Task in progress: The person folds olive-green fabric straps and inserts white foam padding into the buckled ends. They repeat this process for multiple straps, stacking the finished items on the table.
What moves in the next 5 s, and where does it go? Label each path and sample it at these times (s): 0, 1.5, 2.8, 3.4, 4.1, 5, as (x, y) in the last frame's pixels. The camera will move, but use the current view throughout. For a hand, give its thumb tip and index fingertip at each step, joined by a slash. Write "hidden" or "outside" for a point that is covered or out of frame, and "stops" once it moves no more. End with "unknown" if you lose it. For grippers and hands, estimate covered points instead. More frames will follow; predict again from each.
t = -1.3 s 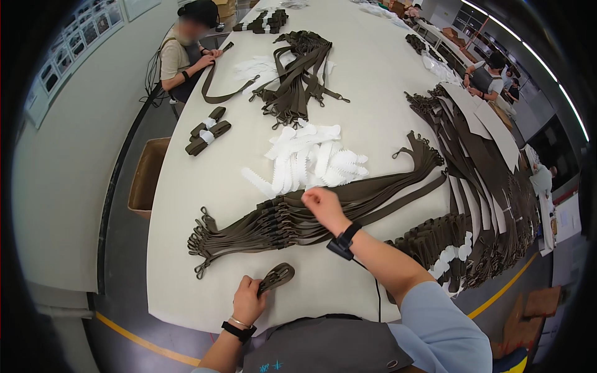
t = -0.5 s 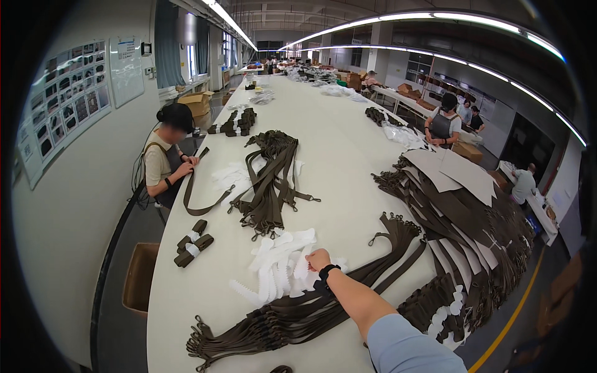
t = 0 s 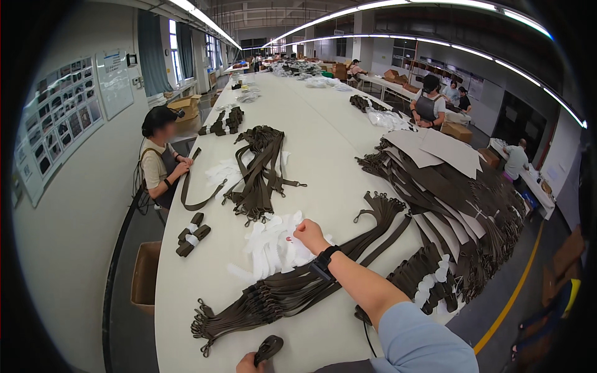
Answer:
folded olive-green strap: (267, 350) (284, 363) outside outside outside outside
white foam strip: (293, 235) outside (310, 372) outside outside outside
left hand: (265, 361)/(259, 354) (276, 364)/(266, 349) (307, 372)/(297, 356) outside/(304, 358) outside outside
right hand: (296, 233)/(297, 232) (304, 363)/(294, 361) (311, 355)/(316, 355) (312, 358)/(320, 356) (315, 365)/(318, 363) outside

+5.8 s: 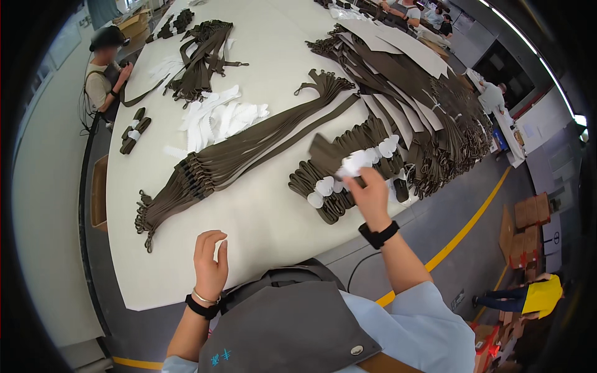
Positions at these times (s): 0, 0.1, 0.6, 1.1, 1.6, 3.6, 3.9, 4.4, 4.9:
folded olive-green strap: (343, 163) (388, 148) (383, 146) stops
white foam strip: (353, 164) (391, 145) stops
olive-green buckled strap: (205, 195) (205, 195) (207, 195) (212, 207) (220, 230) (190, 198) (200, 179) (191, 181) (190, 183)
olive-green buckled strap: hidden hidden (206, 190) (201, 195) (215, 182) stops
left hand: (224, 243)/(224, 237) (227, 240)/(228, 236) (188, 217)/(188, 207) (205, 220)/(200, 216) (216, 244)/(220, 254) (149, 177)/(164, 158) (197, 204)/(198, 202) (177, 194)/(181, 191) (175, 196)/(181, 195)
right hand: (346, 181)/(355, 174) (375, 161)/(384, 158) (382, 164)/(386, 156) (249, 209)/(243, 200) (225, 224)/(214, 214) (212, 242)/(202, 225) (209, 227)/(203, 210) (200, 219)/(203, 216) (199, 215)/(216, 226)

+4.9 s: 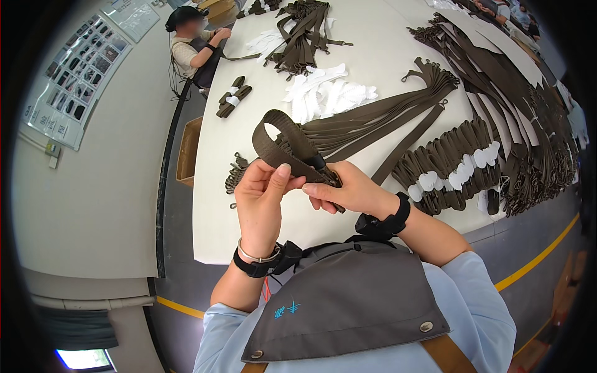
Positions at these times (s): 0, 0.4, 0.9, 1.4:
olive-green buckled strap: (300, 155) (298, 157) (292, 169) (282, 188)
left hand: (283, 166)/(289, 165) (285, 167)/(287, 165) (278, 164)/(280, 157) (248, 158)/(249, 170)
right hand: (305, 188)/(319, 201) (306, 190)/(313, 204) (307, 204)/(301, 211) (304, 222)/(295, 225)

